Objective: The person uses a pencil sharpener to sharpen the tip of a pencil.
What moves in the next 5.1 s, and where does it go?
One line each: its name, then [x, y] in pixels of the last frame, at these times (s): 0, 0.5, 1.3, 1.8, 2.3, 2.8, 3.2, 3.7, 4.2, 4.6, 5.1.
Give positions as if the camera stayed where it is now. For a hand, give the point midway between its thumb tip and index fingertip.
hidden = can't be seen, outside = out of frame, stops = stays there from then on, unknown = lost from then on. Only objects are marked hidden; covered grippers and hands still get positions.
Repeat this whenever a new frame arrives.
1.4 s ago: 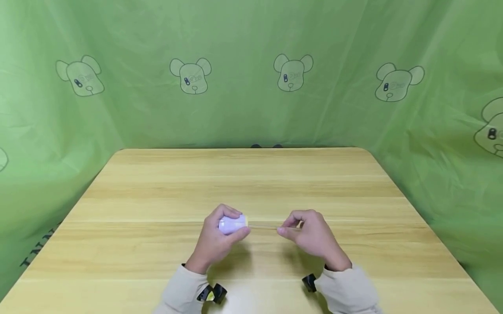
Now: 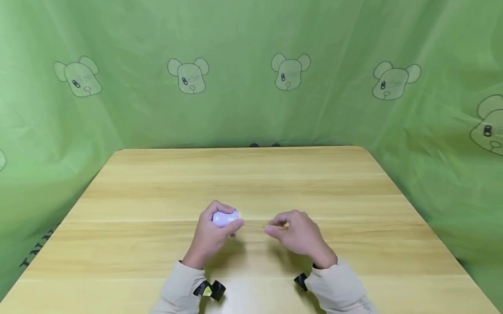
purple pencil sharpener with yellow top: [226, 218] [223, 218] [233, 223] [237, 208] [238, 198] [237, 200] [224, 198] [223, 196] [225, 196] [225, 198] [224, 207]
yellow wooden pencil: [270, 227] [267, 217] [276, 228] [278, 209] [275, 199] [275, 198] [282, 195] [285, 196] [290, 193] [301, 193] [306, 209]
left hand: [250, 217] [245, 211] [257, 223] [258, 210] [260, 200] [259, 201] [247, 199] [246, 196] [247, 196] [244, 198] [241, 203]
right hand: [280, 228] [278, 216] [289, 227] [286, 210] [280, 202] [280, 201] [293, 199] [297, 198] [301, 196] [310, 193] [315, 201]

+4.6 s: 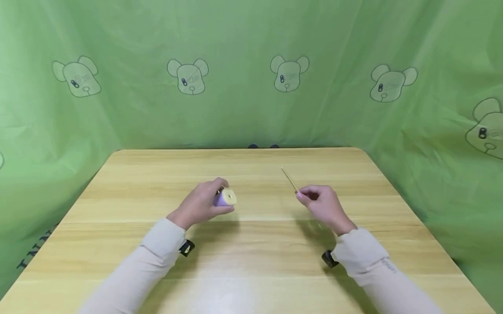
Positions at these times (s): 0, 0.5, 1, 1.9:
purple pencil sharpener with yellow top: [225, 198] [224, 207] [227, 212] [226, 214]
yellow wooden pencil: [299, 194] [305, 209] [304, 220] [303, 226]
left hand: [243, 198] [241, 203] [244, 207] [244, 211]
right hand: [309, 193] [314, 201] [313, 213] [311, 220]

